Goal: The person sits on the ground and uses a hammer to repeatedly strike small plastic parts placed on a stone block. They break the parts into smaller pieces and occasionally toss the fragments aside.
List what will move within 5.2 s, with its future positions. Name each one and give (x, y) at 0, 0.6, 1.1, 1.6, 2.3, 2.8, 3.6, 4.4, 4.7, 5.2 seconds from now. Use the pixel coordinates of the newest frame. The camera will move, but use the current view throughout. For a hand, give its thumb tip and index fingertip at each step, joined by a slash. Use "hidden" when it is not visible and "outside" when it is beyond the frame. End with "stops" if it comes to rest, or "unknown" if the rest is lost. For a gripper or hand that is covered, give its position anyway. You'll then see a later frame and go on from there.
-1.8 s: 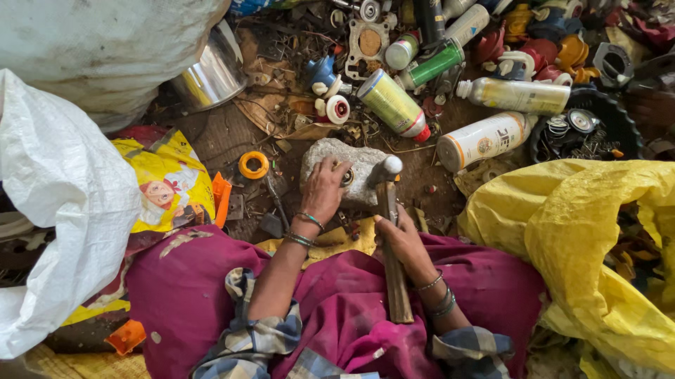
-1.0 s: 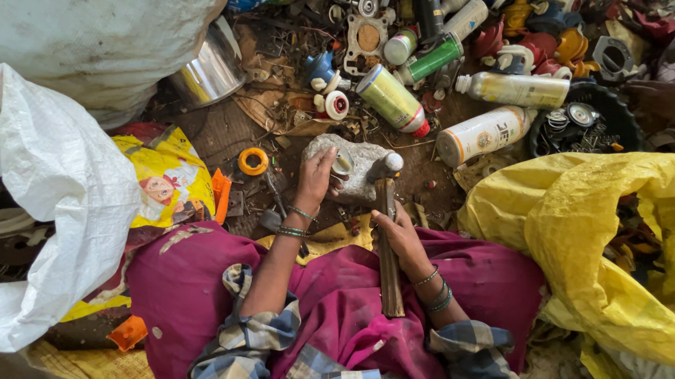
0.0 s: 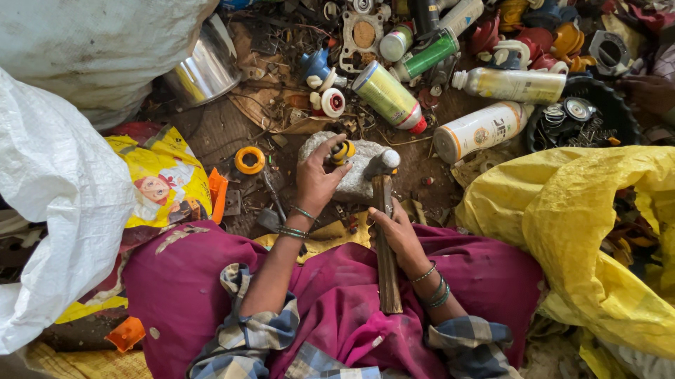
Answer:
small yellow plastic part with metal insert: (342, 152) (335, 156) (335, 163) (337, 169) stops
left hand: (350, 165)/(343, 135) (314, 142)/(340, 163) (313, 144)/(343, 171) (350, 174)/(340, 150) (336, 179)/(333, 158) (334, 178)/(337, 152) (340, 177)/(336, 154) (338, 176)/(337, 157) (339, 177)/(337, 154) (331, 176)/(337, 154)
right hand: (371, 210)/(374, 203) (371, 210)/(375, 203) (373, 209)/(374, 194) (373, 207)/(375, 195) (369, 207)/(371, 195) (370, 207)/(373, 196) (368, 213)/(371, 202) (368, 219)/(376, 191) (366, 217)/(373, 191) (368, 212)/(372, 184)

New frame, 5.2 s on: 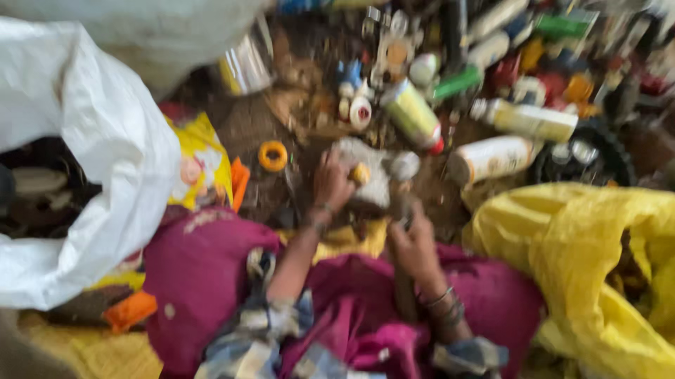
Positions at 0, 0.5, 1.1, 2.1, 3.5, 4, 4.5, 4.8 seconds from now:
wooden-handled hammer: (403, 226) (395, 229) (399, 230) (441, 207) (419, 224) stops
left hand: (350, 181)/(359, 161) (355, 182)/(362, 161) (352, 183)/(357, 165) (354, 184)/(360, 162) (353, 158)/(345, 166) (347, 166)/(345, 169) (345, 171)/(345, 173) (342, 166)/(343, 167)
right hand: (390, 218)/(397, 191) (379, 218)/(390, 192) (388, 220)/(392, 197) (411, 223)/(414, 204) (412, 216)/(410, 212) (408, 222)/(426, 206) (368, 189)/(360, 165) (361, 185)/(355, 177)

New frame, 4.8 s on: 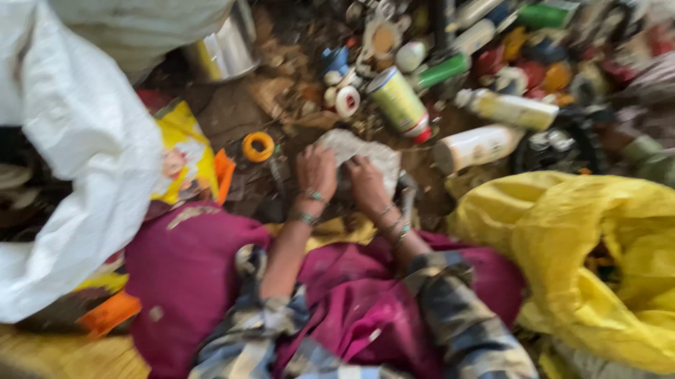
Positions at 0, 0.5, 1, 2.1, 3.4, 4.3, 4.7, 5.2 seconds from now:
small yellow plastic part with metal insert: hidden hidden hidden hidden (352, 174) (380, 179) (393, 176) (380, 177)
left hand: (330, 157)/(331, 158) (323, 161)/(324, 160) (326, 164)/(333, 163) (343, 166)/(343, 165) (344, 155)/(354, 158) (368, 167)/(378, 167) (392, 186)/(390, 163) (391, 191)/(389, 165)
right hand: (350, 176)/(344, 167) (340, 177)/(340, 167) (395, 165)/(395, 164) (366, 177)/(369, 176) (574, 196)/(581, 182) (384, 192)/(391, 167) (393, 192)/(400, 172) (395, 190)/(387, 172)

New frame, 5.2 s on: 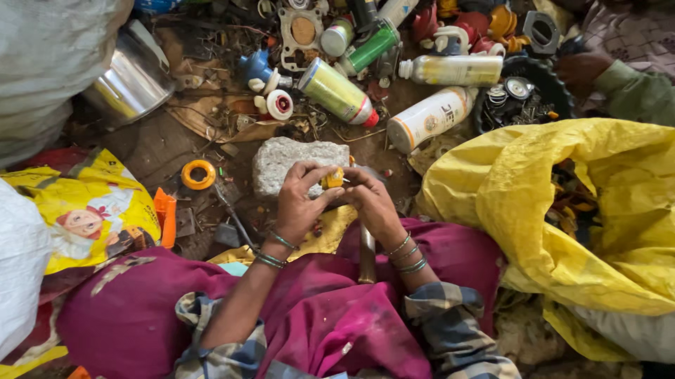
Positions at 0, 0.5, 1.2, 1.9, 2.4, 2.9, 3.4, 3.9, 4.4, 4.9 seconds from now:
wooden-handled hammer: (367, 226) (369, 219) (380, 213) (347, 209) (338, 199) (345, 212) (326, 222) (319, 231) (348, 201) (345, 204)
small yellow plastic part with metal insert: (332, 179) (309, 168) (305, 170) (309, 172) (307, 172) (306, 173) (306, 167) (307, 169) (310, 172) (317, 164)
left hand: (343, 192)/(335, 166) (320, 183)/(307, 156) (316, 188)/(303, 158) (318, 188)/(306, 160) (316, 186)/(302, 159) (315, 187)/(302, 161) (317, 186)/(304, 160) (316, 187)/(305, 162) (317, 189)/(305, 164) (313, 181)/(300, 157)
right hand: (354, 188)/(343, 170) (370, 177)/(363, 167) (384, 196)/(376, 198) (360, 235)/(373, 187) (367, 225)/(394, 175) (373, 228)/(392, 183) (353, 233)/(369, 188) (341, 223)/(350, 188) (358, 214)/(366, 212) (375, 213)/(388, 173)

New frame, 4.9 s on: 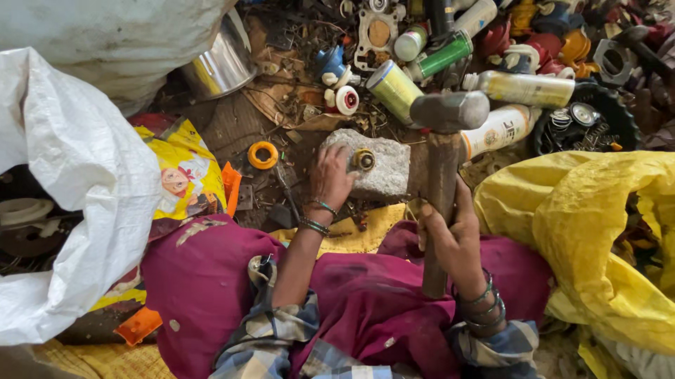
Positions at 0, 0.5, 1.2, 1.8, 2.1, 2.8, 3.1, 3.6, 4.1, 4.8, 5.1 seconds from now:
wooden-handled hammer: (442, 181) (417, 195) (417, 188) (418, 189) (420, 185) (412, 206) stops
small yellow plastic part with metal insert: (363, 160) (362, 162) (357, 154) (326, 151) (329, 152) (368, 165) (325, 156) (393, 187) (416, 194) (404, 176) (389, 165)
left hand: (356, 175)/(348, 151) (364, 169)/(365, 148) (345, 140)/(363, 155) (302, 134)/(335, 150) (307, 134)/(338, 150) (345, 151)/(380, 160) (306, 142)/(331, 148) (383, 161)/(406, 172) (405, 179)/(414, 176) (414, 195)/(409, 162) (382, 168)/(393, 155)
right hand: (427, 209)/(443, 174) (400, 215)/(411, 194) (397, 213)/(408, 191) (383, 228)/(395, 193) (366, 237)/(375, 201) (432, 193)/(391, 192) (571, 202)/(557, 172) (411, 211)/(426, 179) (429, 202)/(423, 188) (438, 214)/(416, 184) (441, 211)/(418, 187)

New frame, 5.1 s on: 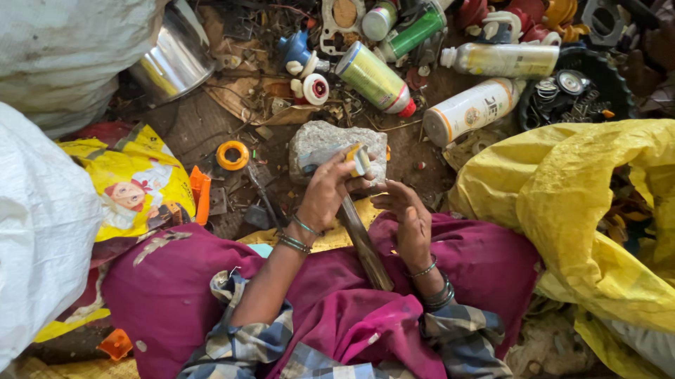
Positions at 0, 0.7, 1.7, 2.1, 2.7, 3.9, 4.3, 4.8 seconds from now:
wooden-handled hammer: (350, 219) (344, 213) (380, 203) (376, 206) (355, 216) (334, 218) (336, 224) (360, 212)
small yellow plastic part with metal insert: (356, 160) (317, 139) (335, 162) (334, 162) (333, 164) hidden (338, 163) (333, 165)
left hand: (349, 165)/(362, 148) (315, 134)/(321, 123) (341, 178)/(335, 149) (335, 179)/(332, 151) (338, 181)/(333, 154) (338, 176)/(333, 152) stops
right hand: (412, 208)/(390, 181) (351, 210)/(339, 211) (384, 186)/(364, 191) (380, 190)/(372, 193) (366, 215)/(369, 196) (356, 208)/(357, 202) (441, 230)/(435, 178) (371, 204)/(370, 207)

